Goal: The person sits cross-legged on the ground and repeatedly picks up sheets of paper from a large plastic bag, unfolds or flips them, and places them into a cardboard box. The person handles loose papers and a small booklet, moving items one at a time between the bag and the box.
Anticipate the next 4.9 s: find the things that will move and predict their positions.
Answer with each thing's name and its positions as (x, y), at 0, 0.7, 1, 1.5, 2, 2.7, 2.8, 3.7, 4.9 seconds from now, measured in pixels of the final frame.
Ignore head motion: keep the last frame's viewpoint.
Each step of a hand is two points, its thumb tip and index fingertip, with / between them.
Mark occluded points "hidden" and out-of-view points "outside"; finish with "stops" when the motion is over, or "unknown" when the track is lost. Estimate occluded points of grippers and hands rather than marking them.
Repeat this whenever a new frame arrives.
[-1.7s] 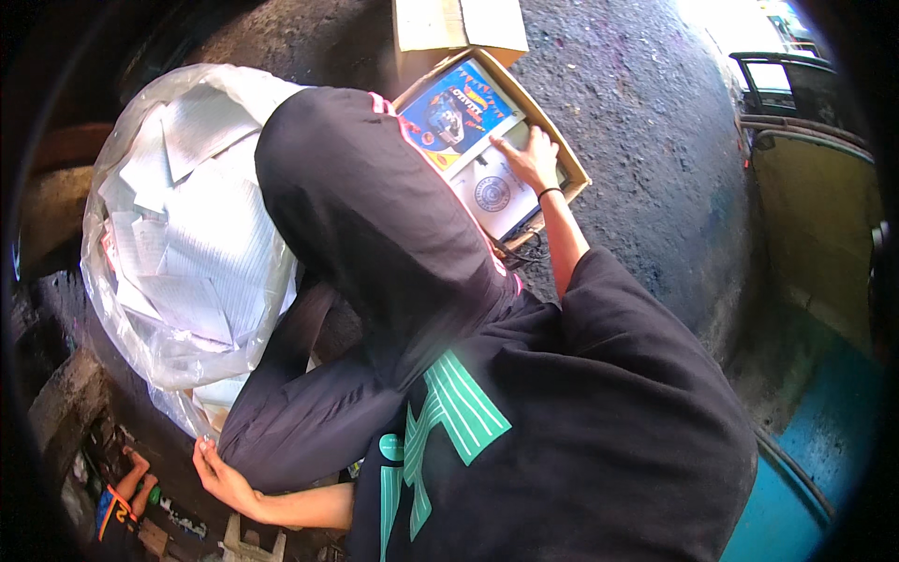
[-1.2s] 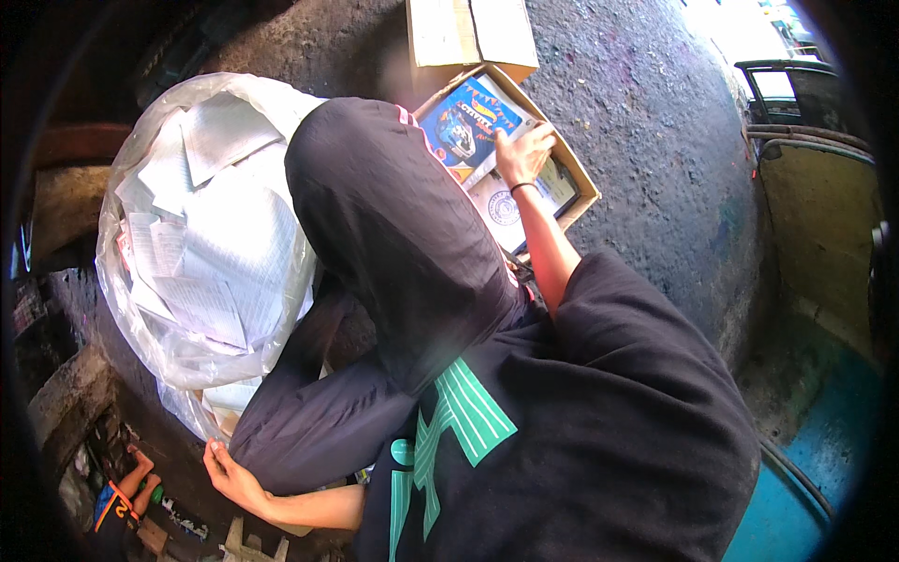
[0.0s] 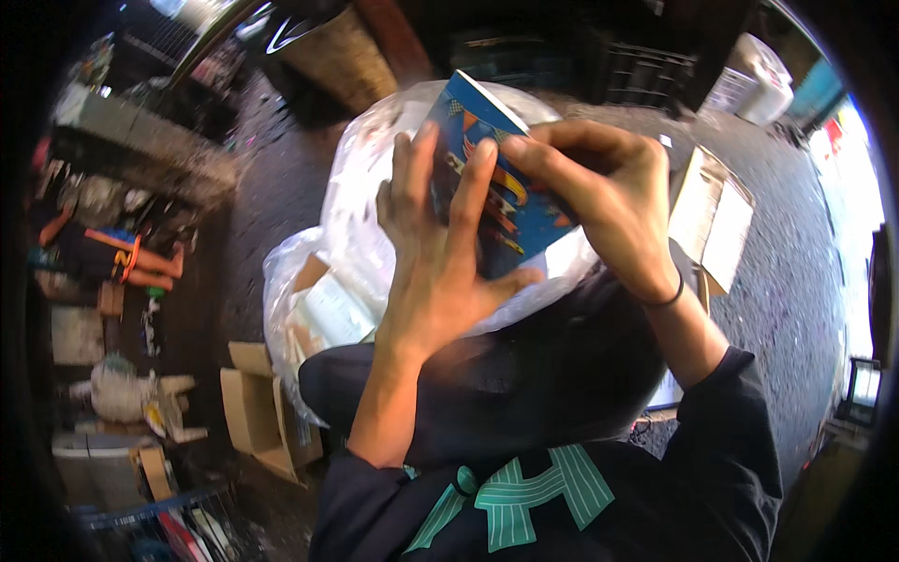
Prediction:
small Hot Wheels activity booklet: (492, 171) (456, 215) (468, 217) (458, 227) (476, 239) (516, 197) (524, 199) (529, 205) (522, 171)
booklet cover with white inside: hidden hidden hidden hidden (365, 243) (306, 323) (321, 306) stops
left hand: (522, 270)/(485, 145) (367, 220)/(372, 223) (360, 220)/(350, 206) (410, 221)/(405, 213) (290, 246)/(295, 251) (281, 364)/(278, 380) (276, 335)/(264, 340) (520, 258)/(492, 193) (300, 230)/(299, 231)
right hand: (516, 155)/(528, 155) (480, 172)/(489, 167) (487, 183)/(504, 157) (473, 231)/(477, 218) (497, 201)/(511, 197) (549, 164)/(556, 166) (553, 160)/(557, 167) (548, 150)/(530, 173) (554, 137)/(552, 138)

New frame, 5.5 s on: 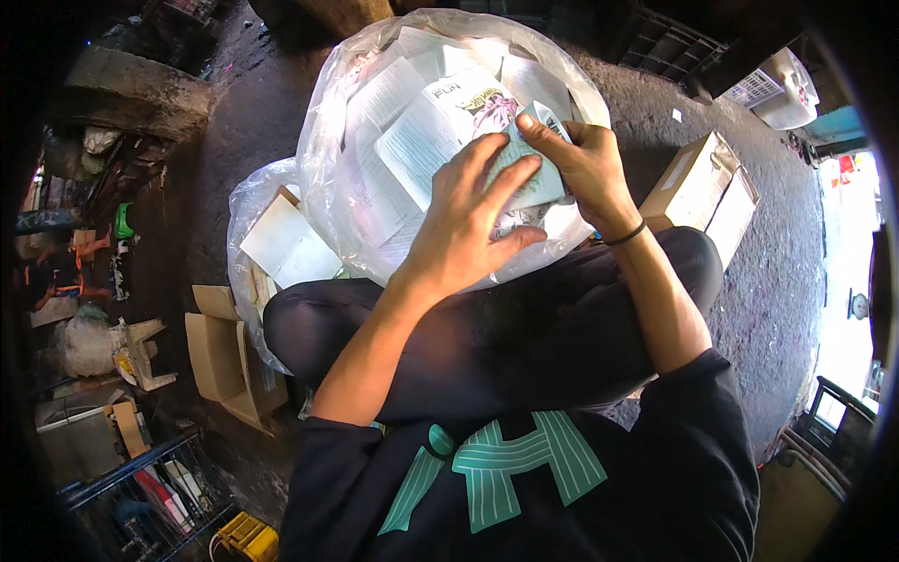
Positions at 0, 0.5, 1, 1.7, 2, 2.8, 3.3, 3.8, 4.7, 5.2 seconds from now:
small Hot Wheels activity booklet: (531, 162) (514, 230) (505, 219) (493, 225) (537, 179) (499, 113) (532, 138) (532, 138) (532, 138) hidden
white page with black drawing: hidden hidden hidden (359, 119) (237, 188) (429, 158) (421, 136) stops
lined notebook with round seal: hidden hidden hidden hidden hidden hidden hidden (692, 292) (736, 297) (518, 83)
left hand: (534, 234)/(537, 163) (447, 159)/(448, 134) (436, 165)/(432, 153) (322, 149)/(340, 148) (196, 234)/(204, 228) (426, 187)/(410, 178) (368, 184)/(344, 172) (293, 212)/(266, 193) (309, 199)/(289, 177) (599, 263)/(529, 96)
right hand: (523, 123)/(534, 154) (502, 152)/(510, 163) (514, 149)/(533, 139) (542, 154)/(527, 150) (584, 119)/(574, 114) (507, 148)/(494, 100) (548, 129)/(555, 112) (769, 266)/(766, 257) (746, 301)/(756, 299) (558, 32)/(547, 38)

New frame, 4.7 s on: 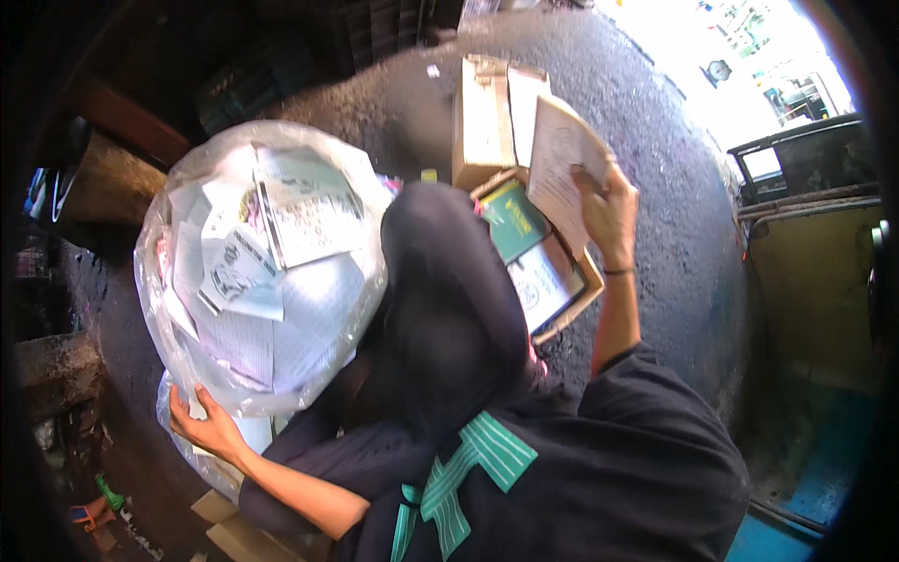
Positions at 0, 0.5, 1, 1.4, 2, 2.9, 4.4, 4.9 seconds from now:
lined notebook with round seal: (566, 171) (217, 208) (274, 263) (262, 263) (263, 283) (275, 237) (256, 293) (261, 306)
folded tan paper slip: hidden hidden hidden (256, 270) (256, 283) (171, 354) hidden hidden
left hand: (195, 386)/(170, 381) (338, 298)/(200, 233) (257, 319)/(213, 266) (205, 317)/(213, 274) (192, 339)/(167, 328) (165, 353)/(159, 349) (258, 304)/(207, 274) (212, 332)/(161, 313)
right hand: (578, 166)/(588, 154) (191, 161)/(206, 157) (223, 213)/(254, 242) (237, 193)/(255, 229) (233, 219)/(248, 238) (251, 172)/(265, 179) (246, 206)/(243, 260) (229, 255)/(272, 251)

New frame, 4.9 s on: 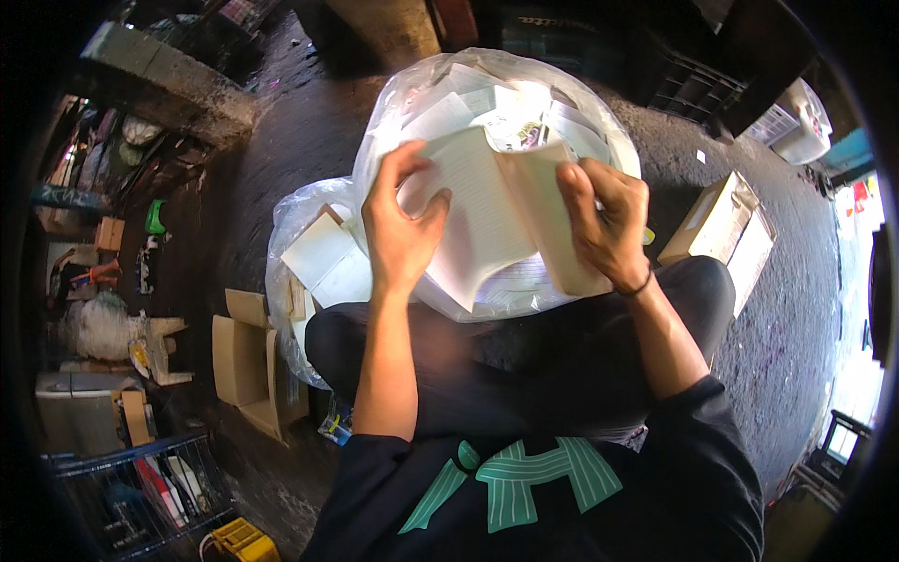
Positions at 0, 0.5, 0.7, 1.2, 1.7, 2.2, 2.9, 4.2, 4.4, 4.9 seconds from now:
lined notebook with round seal: (499, 218) (495, 231) (502, 206) (504, 227) (488, 227) (380, 212) (456, 234) (395, 221) (431, 185) (510, 194)
pale green notebook cover: hidden hidden hidden hidden (572, 97) (568, 62) (310, 215) (335, 283) stops
left hand: (447, 197)/(420, 142) (464, 219)/(447, 194) (475, 211)/(465, 192) (523, 238)/(510, 228) (436, 204)/(430, 209) (398, 217)/(393, 212) (547, 238)/(546, 224) (443, 185)/(413, 164) (518, 178)/(498, 160) (489, 151)/(480, 156)
right hand: (553, 168)/(577, 197) (560, 176)/(585, 193) (583, 143)/(602, 94) (521, 186)/(556, 206) (619, 40)/(619, 56) outside (232, 157)/(266, 145) (453, 115)/(426, 80) (539, 170)/(538, 96) (519, 293)/(503, 183)

